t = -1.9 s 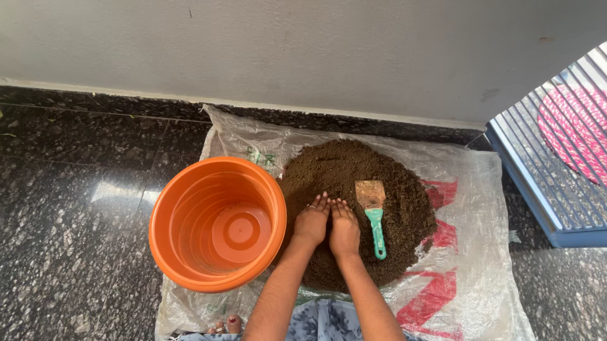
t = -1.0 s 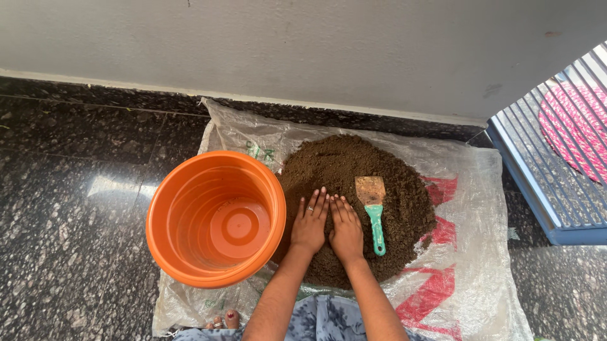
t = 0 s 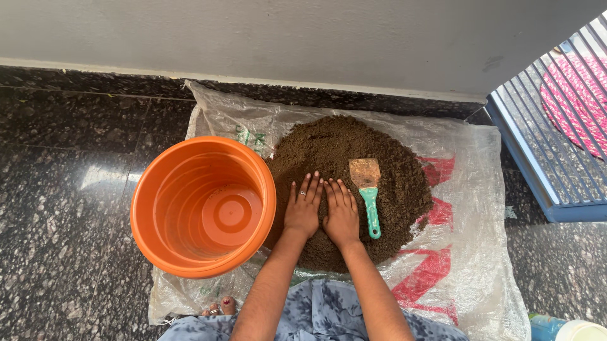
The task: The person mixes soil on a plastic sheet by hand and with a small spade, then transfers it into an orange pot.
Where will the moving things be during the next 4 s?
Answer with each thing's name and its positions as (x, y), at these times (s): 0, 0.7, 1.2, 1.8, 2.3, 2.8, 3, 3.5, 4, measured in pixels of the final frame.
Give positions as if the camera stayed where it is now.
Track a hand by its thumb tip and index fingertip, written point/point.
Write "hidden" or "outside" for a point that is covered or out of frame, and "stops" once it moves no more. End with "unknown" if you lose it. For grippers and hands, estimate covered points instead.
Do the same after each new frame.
small spade with green handle: (368, 193) (368, 193) (369, 193) (363, 191) (390, 135) (394, 141) (409, 154) (386, 169) (442, 216)
left hand: (316, 209)/(320, 181) (312, 196)/(319, 191) (325, 192)/(335, 188) (333, 200)/(329, 196) (349, 212)/(314, 165) (346, 215)/(318, 168) (347, 214)/(319, 168) (338, 204)/(337, 174) (318, 195)/(331, 179)
right hand: (333, 213)/(328, 183) (336, 201)/(329, 187) (381, 206)/(372, 187) (366, 214)/(350, 204) (387, 128)/(393, 116) (393, 134)/(407, 120) (406, 147)/(423, 137) (384, 166)/(395, 157) (439, 210)/(443, 209)

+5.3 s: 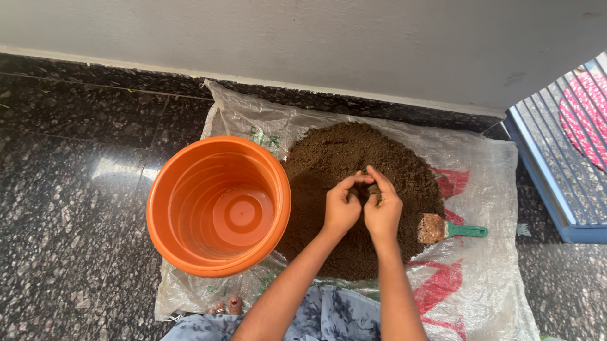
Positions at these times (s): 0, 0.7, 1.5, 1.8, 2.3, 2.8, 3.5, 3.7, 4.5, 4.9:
small spade with green handle: (449, 229) (449, 229) (449, 229) (449, 229) (449, 229) (449, 229) (449, 229) (449, 229) (452, 231) (465, 226)
left hand: (355, 193)/(371, 179) (343, 194)/(347, 184) (333, 163)/(348, 176) (232, 158)/(250, 168) (183, 173)/(193, 154) (261, 185)/(273, 159) (317, 219)/(292, 199) (321, 214)/(298, 196) (356, 203)/(345, 182) (375, 197)/(367, 178)
right hand: (374, 193)/(372, 169) (360, 203)/(356, 191) (382, 179)/(369, 174) (300, 155)/(285, 157) (216, 168)/(226, 147) (264, 173)/(254, 148) (314, 245)/(316, 212) (324, 237)/(321, 210) (445, 234)/(454, 221) (456, 225)/(456, 218)

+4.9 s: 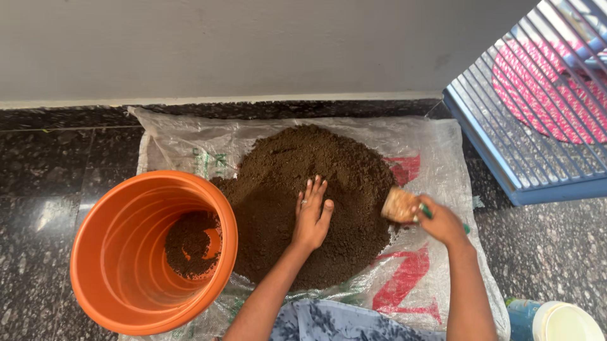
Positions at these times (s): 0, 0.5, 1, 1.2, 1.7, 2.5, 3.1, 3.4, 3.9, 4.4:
small spade with green handle: (422, 211) (378, 224) (379, 174) (366, 200) (361, 166) (340, 165) (298, 146) (285, 146) (326, 186) (407, 184)
left hand: (330, 200)/(322, 181) (329, 192)/(320, 177) (324, 187)/(316, 172) (317, 188)/(310, 172) (295, 179)/(303, 167) (242, 170)/(248, 163) (232, 187)/(245, 170) (235, 212)/(223, 197) (243, 192)/(253, 179) (276, 187)/(287, 176)
right hand: (414, 211)/(414, 204) (365, 219)/(368, 203) (369, 171)/(371, 160) (358, 195)/(358, 181) (357, 170)/(344, 156) (333, 168)/(324, 153) (303, 155)/(281, 147) (286, 151)/(272, 147) (319, 189)/(310, 179) (395, 185)/(395, 172)

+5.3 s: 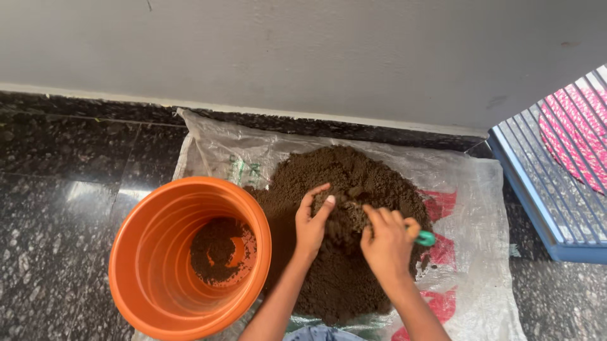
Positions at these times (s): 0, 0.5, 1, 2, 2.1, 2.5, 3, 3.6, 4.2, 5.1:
small spade with green handle: (382, 224) (415, 221) (436, 271) stops
left hand: (328, 197)/(327, 185) (348, 213)/(340, 187) (361, 255)/(368, 237) (328, 263)/(321, 244) (329, 262)/(321, 243) (332, 265)/(322, 241) (328, 280)/(316, 237) (330, 234)/(331, 212) (331, 217)/(337, 205) (193, 209)/(189, 187)
right hand: (366, 229)/(365, 208) (403, 218)/(407, 209) (389, 227)/(397, 215) (330, 211)/(331, 199) (328, 213)/(329, 200) (325, 212)/(326, 199) (314, 255)/(327, 202) (345, 229)/(348, 204) (361, 220)/(347, 206) (198, 212)/(192, 187)

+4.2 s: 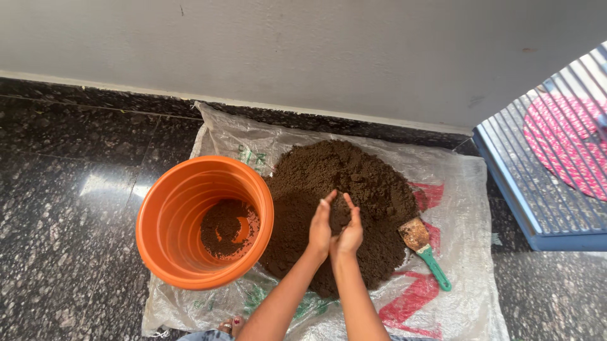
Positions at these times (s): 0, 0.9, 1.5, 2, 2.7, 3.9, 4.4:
left hand: (328, 202)/(335, 193) (209, 189)/(207, 170) (190, 205)/(197, 185) (198, 211)/(211, 194) (213, 203)/(222, 190) (329, 236)/(331, 222) (347, 197)/(338, 195)
right hand: (356, 207)/(344, 194) (214, 190)/(209, 170) (223, 192)/(209, 187) (225, 196)/(219, 191) (239, 206)/(218, 188) (338, 228)/(332, 223) (354, 180)/(343, 183)

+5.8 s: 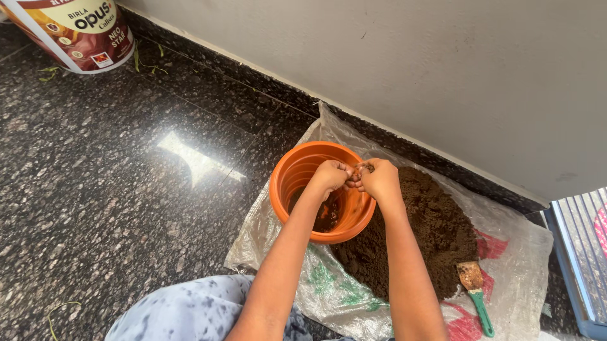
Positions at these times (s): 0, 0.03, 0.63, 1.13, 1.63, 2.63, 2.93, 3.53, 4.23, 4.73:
left hand: (349, 171)/(353, 176) (350, 172)/(353, 176) (311, 198)/(310, 199) (308, 180)/(311, 177) (329, 187)/(335, 191) (320, 180)/(321, 184) (318, 185)/(322, 191) (329, 176)/(332, 177) (324, 191)/(323, 189) (328, 188)/(333, 188)
right hand: (363, 170)/(360, 169) (364, 171)/(360, 170) (329, 203)/(325, 203) (328, 182)/(320, 175) (353, 189)/(350, 185) (314, 207)/(315, 204) (328, 199)/(323, 198) (335, 175)/(337, 180) (322, 225)/(323, 205) (335, 178)/(332, 177)

